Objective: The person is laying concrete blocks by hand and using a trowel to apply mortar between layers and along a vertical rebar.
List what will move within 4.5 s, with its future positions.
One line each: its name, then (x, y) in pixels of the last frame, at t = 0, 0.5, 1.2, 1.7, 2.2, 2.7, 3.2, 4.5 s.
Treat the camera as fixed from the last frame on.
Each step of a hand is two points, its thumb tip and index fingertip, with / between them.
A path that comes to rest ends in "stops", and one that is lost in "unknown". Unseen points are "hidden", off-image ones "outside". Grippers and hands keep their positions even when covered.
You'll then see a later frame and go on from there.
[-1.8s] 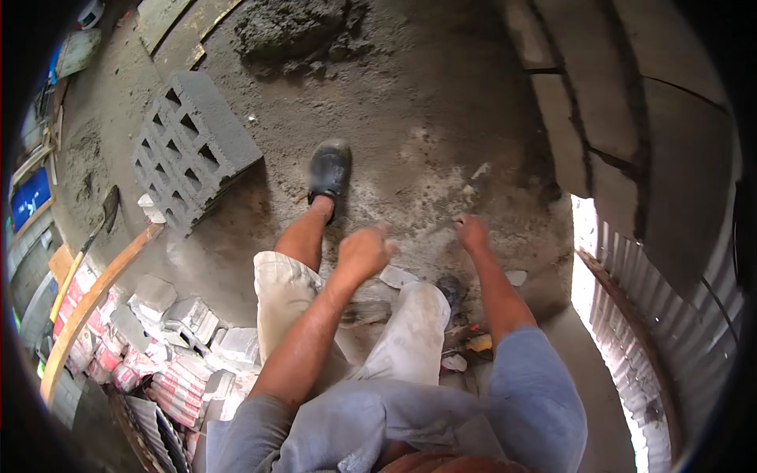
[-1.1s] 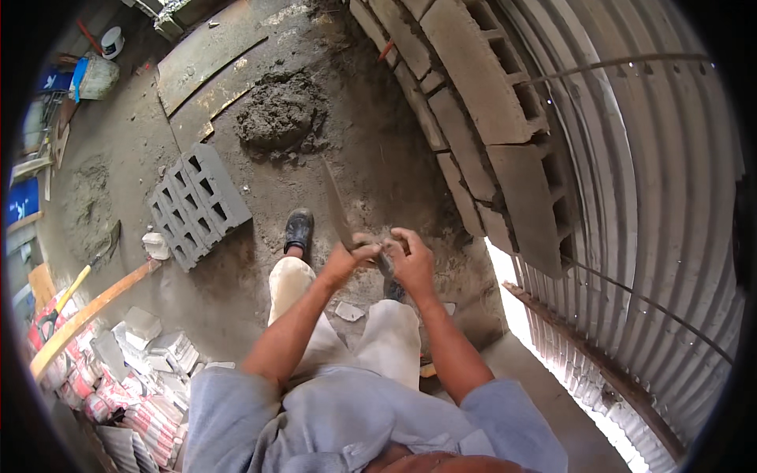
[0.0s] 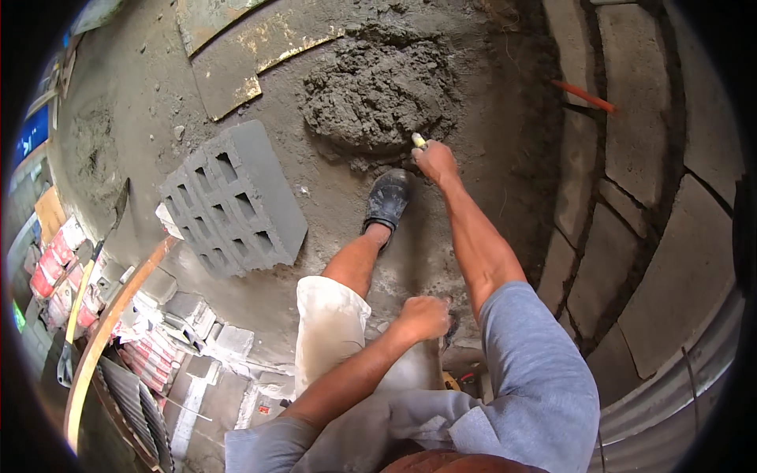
steel trowel with yellow handle: (409, 128) (415, 163) (541, 411) (545, 436) (588, 414) (594, 417) (594, 411) (601, 410)
vertical steel rebar: (601, 449) (601, 449) (601, 449) (601, 449) (601, 449) outside stops
left hand: (450, 318)/(444, 301) (425, 326)/(421, 324) (413, 323)/(415, 307) (614, 449)/(618, 429) (610, 470)/(617, 450) outside outside outside
right hand: (416, 147)/(427, 146) (441, 214)/(449, 207) (515, 445)/(516, 436) (525, 457)/(522, 450) (571, 433)/(571, 427) (589, 426)/(590, 421) (584, 421)/(589, 417) (584, 420)/(585, 419)

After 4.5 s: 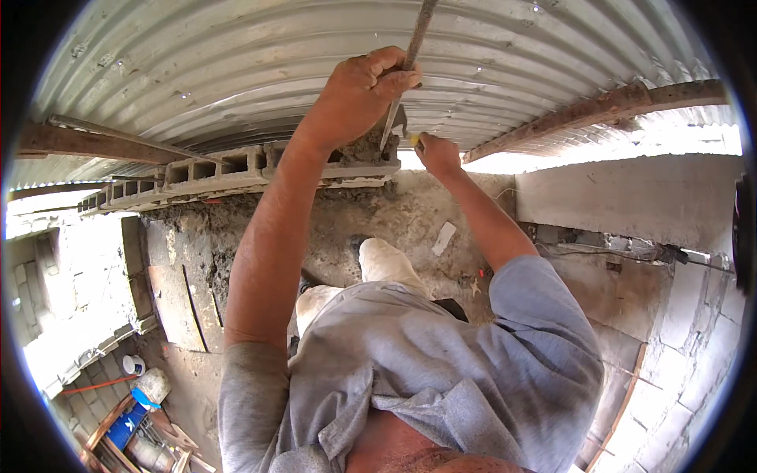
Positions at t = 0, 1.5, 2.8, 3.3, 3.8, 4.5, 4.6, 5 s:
steel trowel with yellow handle: (394, 128) (410, 127) (364, 205) (424, 195) (414, 148) (421, 144) (422, 145) (438, 134)
vertical steel rebar: (408, 64) (407, 72) (403, 87) (407, 77) (412, 66) stops
left hand: (416, 71)/(413, 73) (418, 72)/(413, 70) (427, 77)/(425, 70) (429, 82)/(422, 80) (426, 78)/(419, 77) (418, 74)/(416, 73) stops
right hand: (418, 143)/(423, 139) (432, 163)/(439, 157) (362, 187)/(362, 194) (434, 232)/(441, 236) (435, 184)/(443, 175) (453, 167)/(449, 156) (457, 168)/(451, 156) (451, 175)/(455, 167)

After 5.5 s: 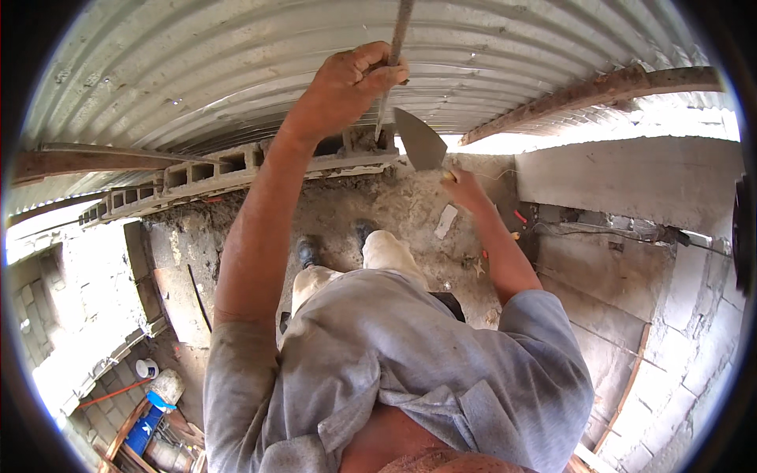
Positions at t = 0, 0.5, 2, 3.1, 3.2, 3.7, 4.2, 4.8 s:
steel trowel with yellow handle: (422, 144) (379, 178) (418, 133) (371, 195) (384, 165) (401, 181) (448, 176) (445, 195)
vertical steel rebar: (394, 59) (392, 62) (408, 61) (412, 62) (414, 62) (422, 60) (448, 28) (448, 28)
left hand: (407, 70)/(401, 70) (406, 68)/(402, 68) (413, 71)/(406, 71) (416, 71)/(406, 70) (416, 71)/(405, 71) (421, 73)/(415, 66) (339, 110)/(337, 88) (325, 169)/(312, 156)
right hand: (443, 182)/(449, 178) (409, 191)/(415, 199) (431, 169)/(437, 164) (408, 209)/(415, 210) (406, 202)/(413, 206) (429, 203)/(438, 208) (460, 202)/(465, 210) (457, 214)/(462, 217)

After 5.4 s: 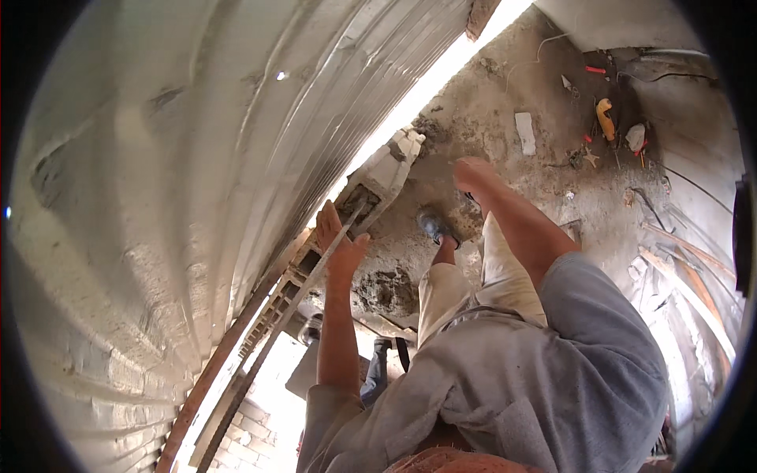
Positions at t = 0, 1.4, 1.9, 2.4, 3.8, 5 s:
steel trowel with yellow handle: (433, 170) (400, 129) (492, 100) (435, 174) (362, 263) (354, 324)
left hand: (365, 233)/(329, 200) (438, 317)/(429, 316) (484, 335)/(481, 336) (502, 318)/(502, 313) (411, 330)/(406, 337) (403, 325)/(404, 327)
right hand: (463, 177)/(460, 175) (452, 145)/(459, 134) (516, 108)/(518, 97) (465, 167)/(463, 155) (364, 263)/(363, 252) (361, 331)/(368, 315)

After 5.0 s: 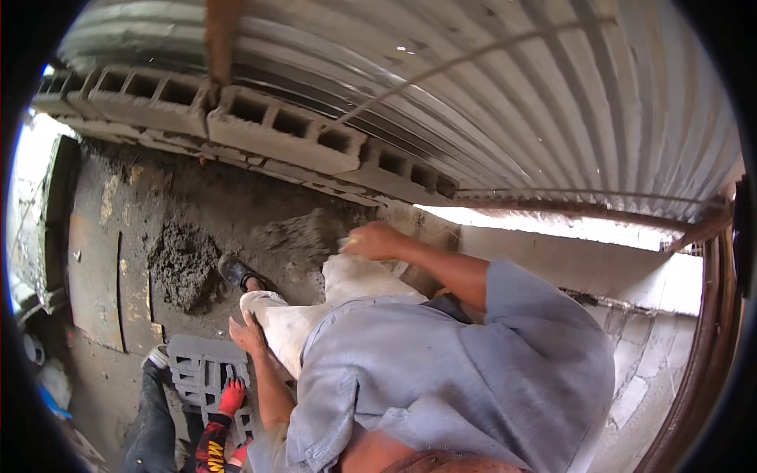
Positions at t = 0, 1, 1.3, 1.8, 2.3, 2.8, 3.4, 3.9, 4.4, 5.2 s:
steel trowel with yellow handle: (312, 240) (464, 169) (451, 199) (284, 234) (236, 250) (201, 295) (240, 275) (421, 200) (455, 163) (431, 196)
left hand: (247, 308)/(229, 315) (239, 311)/(226, 319) (251, 322)/(241, 320) (274, 316)/(252, 325) (260, 339)/(238, 350) (257, 336)/(236, 346) (235, 345)/(224, 350) (241, 342)/(243, 349) (231, 291)/(222, 290) (230, 313)/(226, 314)
right hand: (345, 250)/(355, 244) (489, 196)/(494, 195) (462, 236)/(462, 237) (319, 236)/(325, 231) (247, 250)/(255, 242) (213, 286)/(219, 281) (279, 279)/(286, 266) (443, 219)/(451, 215) (462, 199)/(469, 189) (435, 218)/(432, 218)

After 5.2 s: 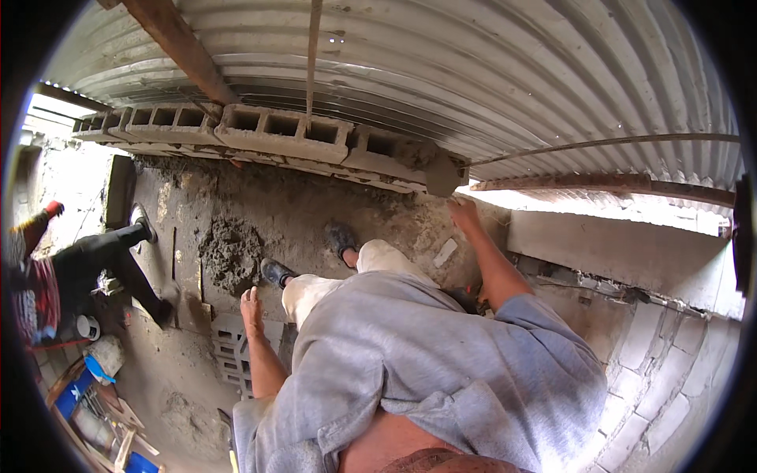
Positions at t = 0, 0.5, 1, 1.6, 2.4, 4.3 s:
steel trowel with yellow handle: (442, 176) (420, 163) (440, 190) (414, 174) (284, 220) (408, 169)
left hand: (252, 289)/(251, 290) (270, 304)/(272, 307) (259, 290)/(257, 285) (266, 288)/(266, 291) (280, 300)/(266, 308) (262, 326)/(259, 333)
right hand: (447, 198)/(447, 200) (437, 179)/(444, 165) (451, 214)/(454, 213) (428, 196)/(422, 206) (309, 222)/(317, 218) (422, 182)/(433, 176)

